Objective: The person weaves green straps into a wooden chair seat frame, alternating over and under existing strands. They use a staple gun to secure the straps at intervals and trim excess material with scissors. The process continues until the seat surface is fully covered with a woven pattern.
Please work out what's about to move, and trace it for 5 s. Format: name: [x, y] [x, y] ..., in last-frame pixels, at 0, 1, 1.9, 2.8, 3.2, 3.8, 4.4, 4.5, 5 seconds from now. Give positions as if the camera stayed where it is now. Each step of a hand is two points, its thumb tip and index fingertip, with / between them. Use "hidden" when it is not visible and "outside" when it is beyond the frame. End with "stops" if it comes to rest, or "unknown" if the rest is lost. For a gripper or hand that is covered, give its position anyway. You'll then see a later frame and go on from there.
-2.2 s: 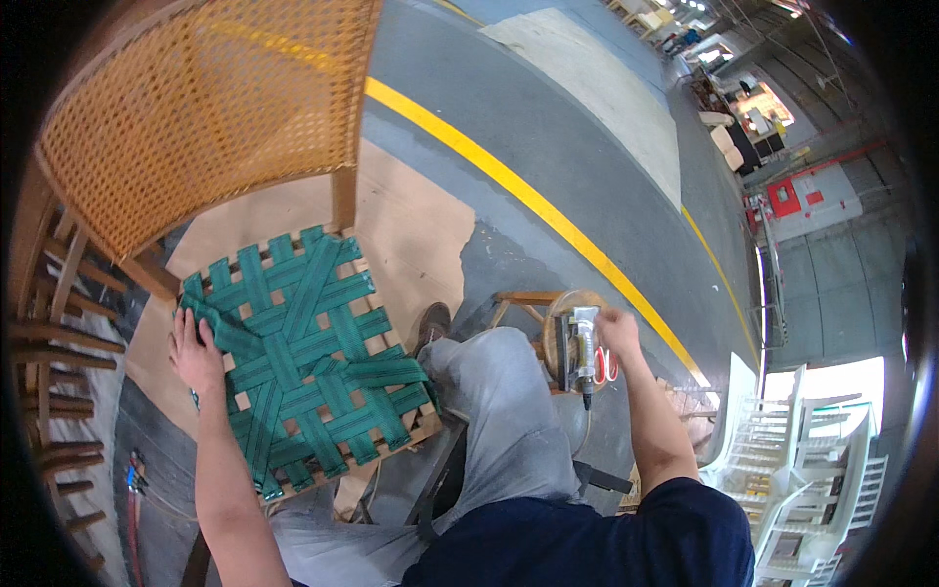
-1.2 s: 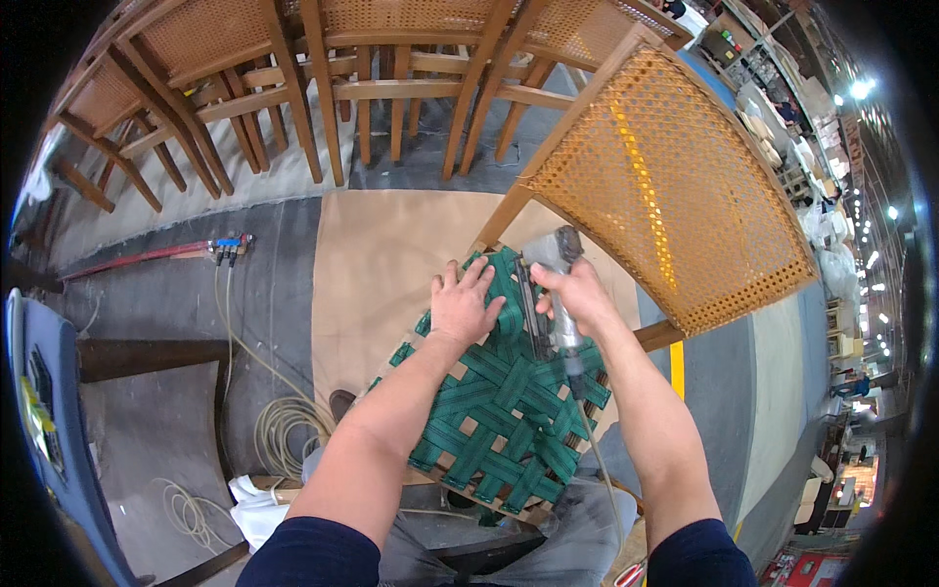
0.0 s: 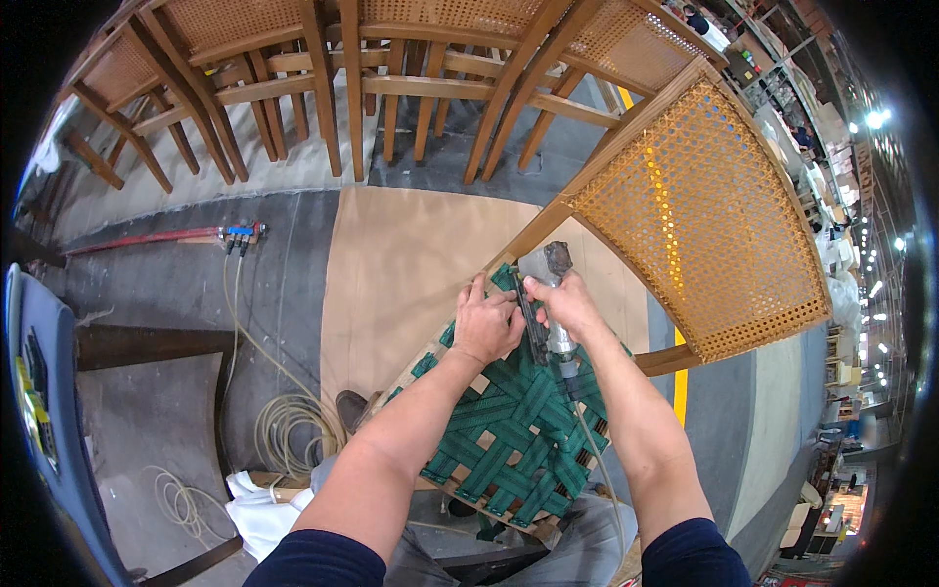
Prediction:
wooden cane-back chair with green webbed seat: [543, 367] [546, 370] [627, 426] [628, 444] [627, 450] [627, 450] [588, 321] [592, 313] [591, 314]
gray pneumatic staple gun: [549, 298] [559, 298] [641, 570] stops
long green webbing strap: [558, 426] [558, 426] [558, 426] [534, 438] [499, 457] [518, 469] [539, 418] [535, 431] [520, 454]
left hand: [517, 312]/[514, 306] [515, 311]/[512, 307] [470, 491]/[462, 498] [449, 439]/[433, 426] [520, 404]/[514, 414] [510, 480]/[521, 492] [492, 385]/[490, 397] [499, 380]/[487, 400] [499, 389]/[494, 405]
right hand: [524, 280]/[528, 283] [535, 279]/[542, 283] [664, 552]/[651, 554] [541, 447]/[558, 432] [479, 540]/[477, 538] [525, 433]/[516, 443] [538, 426]/[527, 442] [533, 453]/[520, 468] [518, 492]/[507, 510]

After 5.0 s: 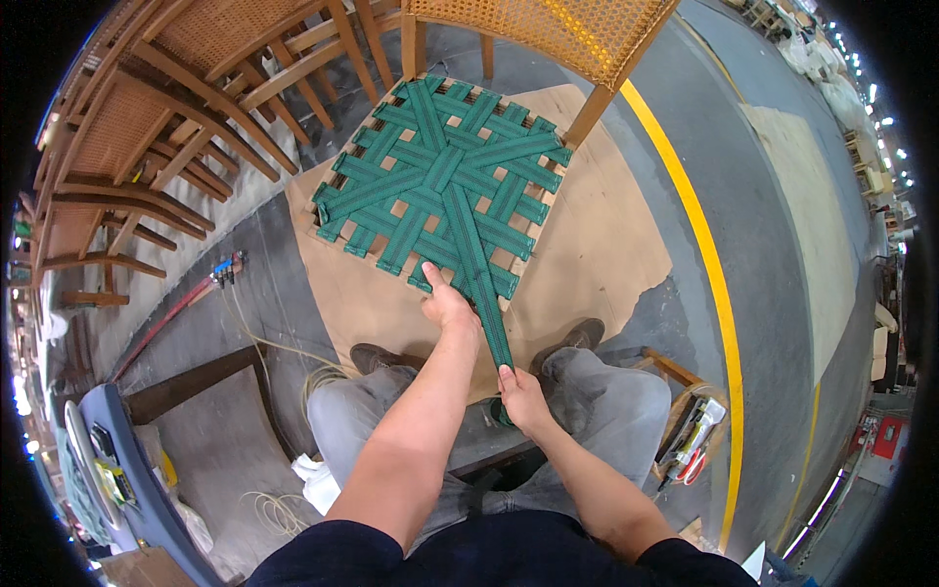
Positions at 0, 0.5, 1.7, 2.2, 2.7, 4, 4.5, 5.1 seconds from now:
gray pneumatic staple gun: [693, 431] [693, 431] [701, 434] [571, 332] [518, 318] [524, 316] [509, 322] [713, 439]
long green webbing strap: [491, 323] [480, 299] [497, 307] [503, 310] [508, 311] [466, 307] [463, 309] [456, 336]
left hand: [423, 261]/[444, 283] [441, 276]/[442, 286] [504, 327]/[483, 338] [505, 334]/[486, 344] [505, 339]/[494, 339] [467, 254]/[482, 255] [470, 257]/[479, 255] [457, 296]/[467, 298]
right hand: [501, 364]/[500, 389] [483, 337]/[486, 355] [703, 426]/[722, 409] [559, 317]/[565, 314] [501, 309]/[512, 315] [501, 306]/[509, 310] [483, 315]/[495, 318] [727, 413]/[721, 414]

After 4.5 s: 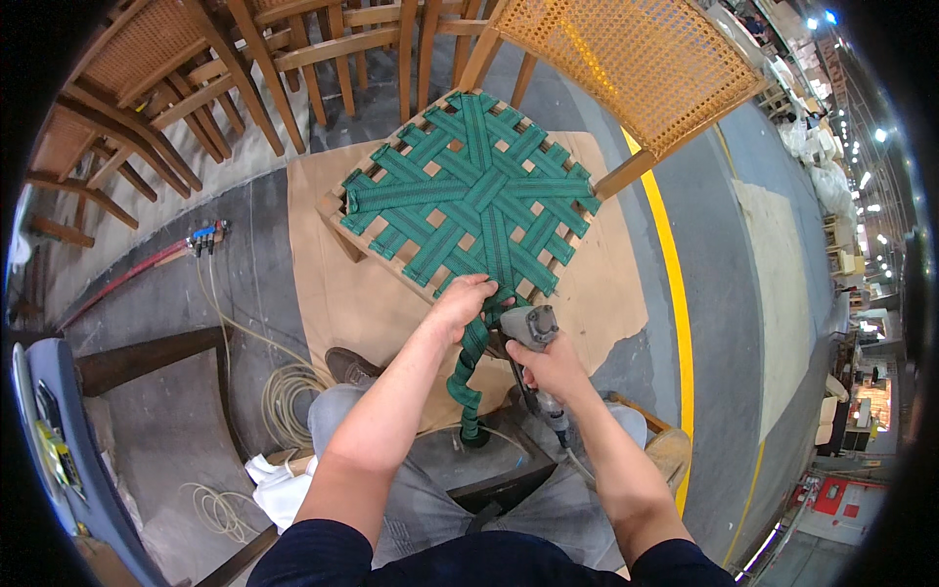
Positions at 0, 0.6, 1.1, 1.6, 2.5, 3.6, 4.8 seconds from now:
wooden cane-back chair with green webbed seat: [499, 164] [499, 164] [499, 164] [499, 164] [499, 164] [491, 206] [437, 326]
gray pneumatic staple gun: [533, 352] [679, 473] [645, 463] [645, 461] [645, 461] [645, 461] hidden
red and white scissors: [652, 500] [652, 500] [653, 508] [654, 515] [533, 332] [662, 481] hidden
long green webbing strap: [475, 332] [418, 331] [411, 338] [430, 319] [453, 341] [423, 420] [423, 420]
white fabric sheet: [282, 489] [282, 489] [282, 489] [282, 489] [282, 489] [282, 489] [312, 488]
left hand: [495, 282]/[499, 282] [477, 318]/[482, 321] [466, 341]/[473, 343] [483, 284]/[490, 294] [520, 311]/[528, 326] [399, 307]/[401, 301] [333, 482]/[338, 474]
right hand: [507, 342]/[514, 346] [693, 451]/[686, 453] [655, 463]/[653, 468] [651, 504]/[663, 496] [528, 337]/[522, 317] [650, 481]/[657, 474] [708, 448]/[724, 435]

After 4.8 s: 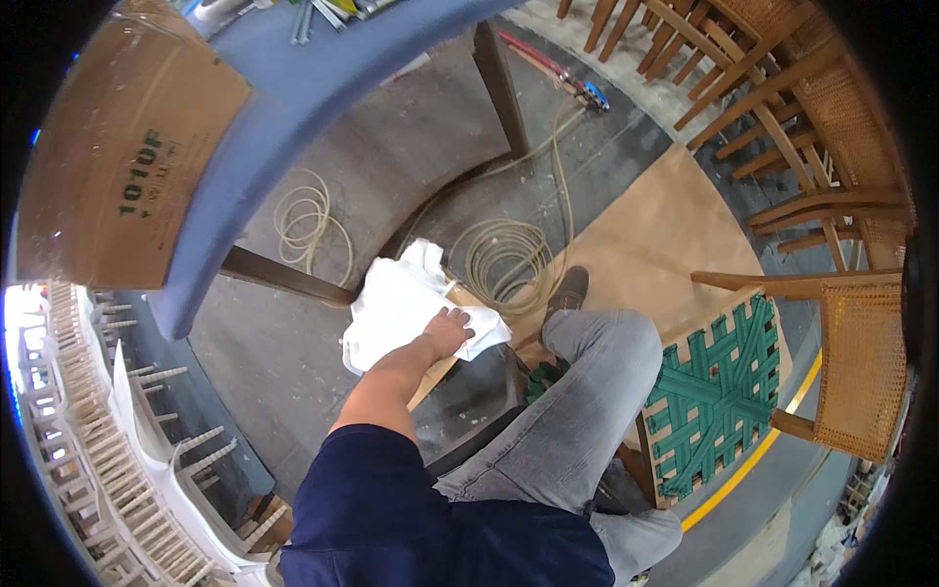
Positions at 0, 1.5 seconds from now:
white fabric sheet: [411, 311] [392, 330]
left hand: [463, 339]/[470, 338] [436, 359]/[440, 363]
right hand: outside [434, 386]/[460, 374]

